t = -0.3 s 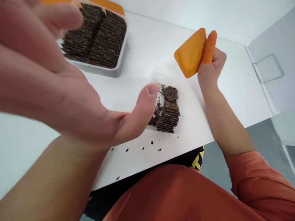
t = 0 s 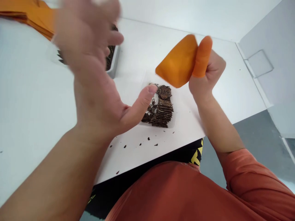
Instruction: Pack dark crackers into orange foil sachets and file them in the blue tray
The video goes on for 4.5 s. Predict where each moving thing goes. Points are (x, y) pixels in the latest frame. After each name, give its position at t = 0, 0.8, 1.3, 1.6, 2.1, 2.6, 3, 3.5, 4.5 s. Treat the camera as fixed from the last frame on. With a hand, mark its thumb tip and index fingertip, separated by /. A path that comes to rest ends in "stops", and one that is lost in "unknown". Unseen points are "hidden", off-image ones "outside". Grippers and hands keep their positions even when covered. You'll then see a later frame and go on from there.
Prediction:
orange foil sachet: (177, 62) (160, 59) (148, 50) (143, 49) (146, 48) (153, 88) (140, 69) (163, 84) (154, 89)
right hand: (205, 47)/(199, 74) (165, 64)/(166, 68) (160, 71)/(160, 68) (158, 68)/(156, 69) (166, 70)/(157, 70) (145, 84)/(167, 84) (152, 83)/(154, 77) (157, 89)/(176, 91) (163, 102)/(166, 94)

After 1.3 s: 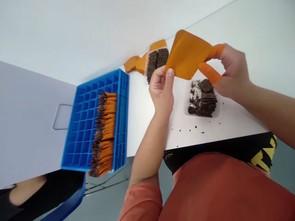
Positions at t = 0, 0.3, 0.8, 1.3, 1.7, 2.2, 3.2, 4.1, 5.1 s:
orange foil sachet: (188, 55) (184, 56) (186, 56) (195, 83) (184, 73) (202, 78) (195, 84) (187, 80) (191, 81)
left hand: (172, 68)/(171, 71) (173, 66)/(169, 74) (193, 78)/(185, 78) (199, 92)/(191, 72) (177, 76)/(171, 75) (205, 102)/(181, 56) (209, 98)/(199, 73) (198, 86)/(185, 67) (199, 85)/(189, 69)
right hand: (199, 67)/(198, 64) (197, 65)/(196, 67) (202, 67)/(196, 68) (188, 82)/(207, 76) (193, 80)/(194, 74) (196, 83)/(216, 80) (202, 92)/(206, 86) (204, 89)/(199, 86) (199, 74)/(206, 72)

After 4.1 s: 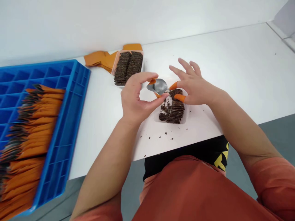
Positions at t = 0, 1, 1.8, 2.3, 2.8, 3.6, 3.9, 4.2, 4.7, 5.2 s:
orange foil sachet: (158, 87) (161, 89) (161, 91) (156, 85) (165, 88) (158, 88) (158, 89) (155, 87) (153, 87) (160, 87)
dark rectangular cracker: hidden (170, 83) (170, 74) (167, 81) (174, 83) (166, 86) (164, 88) (162, 87) (162, 85) (166, 84)
left hand: (168, 94)/(156, 74) (169, 93)/(159, 78) (170, 95)/(160, 77) (173, 94)/(153, 69) (171, 95)/(164, 74) (173, 94)/(156, 72) (173, 95)/(152, 75) (170, 94)/(148, 71) (168, 92)/(145, 70) (175, 93)/(154, 72)
right hand: (175, 97)/(171, 94) (169, 83)/(176, 82) (178, 65)/(178, 71) (170, 71)/(179, 79) (169, 76)/(179, 82) (169, 82)/(171, 87) (169, 85)/(166, 82) (168, 86)/(166, 86) (167, 86)/(164, 86) (168, 93)/(167, 89)

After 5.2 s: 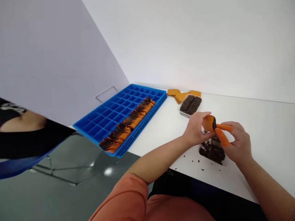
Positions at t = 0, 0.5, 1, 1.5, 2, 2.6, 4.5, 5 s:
orange foil sachet: (209, 123) (208, 121) (202, 116) (200, 116) (204, 119) (208, 122) (212, 123) (211, 126)
dark rectangular cracker: (214, 124) (213, 122) (206, 116) (205, 116) (209, 119) (215, 121) hidden hidden
left hand: (218, 133)/(209, 114) (221, 132)/(208, 110) (213, 125)/(203, 108) (209, 125)/(200, 107) (215, 129)/(206, 111) (218, 134)/(211, 113) unknown
right hand: (215, 130)/(215, 127) (222, 125)/(221, 123) (216, 122)/(217, 122) (213, 125)/(217, 119) (210, 126)/(210, 120) (215, 126)/(212, 126) (220, 128)/(217, 125) (217, 128)/(214, 128)

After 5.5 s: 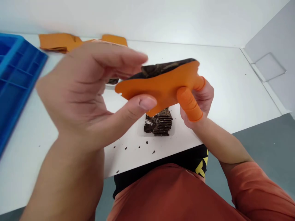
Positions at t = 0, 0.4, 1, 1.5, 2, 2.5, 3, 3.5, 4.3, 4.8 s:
orange foil sachet: (159, 85) (140, 85) (152, 90) (160, 94) (162, 93) (149, 82) (176, 104) hidden outside outside
right hand: (166, 95)/(159, 90) (147, 91)/(148, 90) (168, 92)/(158, 95) (157, 92)/(153, 90) (169, 93)/(157, 85) (158, 73)/(151, 72) (210, 105)/(190, 93) (211, 77)/(175, 69) (214, 60)/(184, 61) (183, 96)/(161, 97)

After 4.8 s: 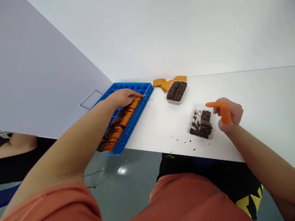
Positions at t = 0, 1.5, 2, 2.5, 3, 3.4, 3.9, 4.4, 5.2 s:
orange foil sachet: (137, 96) (130, 90) (134, 98) (138, 97) (135, 97) (134, 95) (136, 98) (135, 98) hidden
left hand: (135, 98)/(141, 96) (133, 91)/(130, 89) (132, 97)/(136, 97) (140, 98)/(142, 98) (138, 96)/(136, 97) (134, 95)/(132, 96) (140, 101)/(138, 98) (142, 98)/(138, 101) (144, 98)/(134, 86)
right hand: (221, 108)/(207, 108) (211, 113)/(208, 117) (212, 127)/(206, 118) (209, 125)/(207, 119) (204, 121)/(202, 116) (208, 120)/(206, 116) (223, 127)/(205, 116) (222, 121)/(204, 119) (216, 99)/(219, 109)

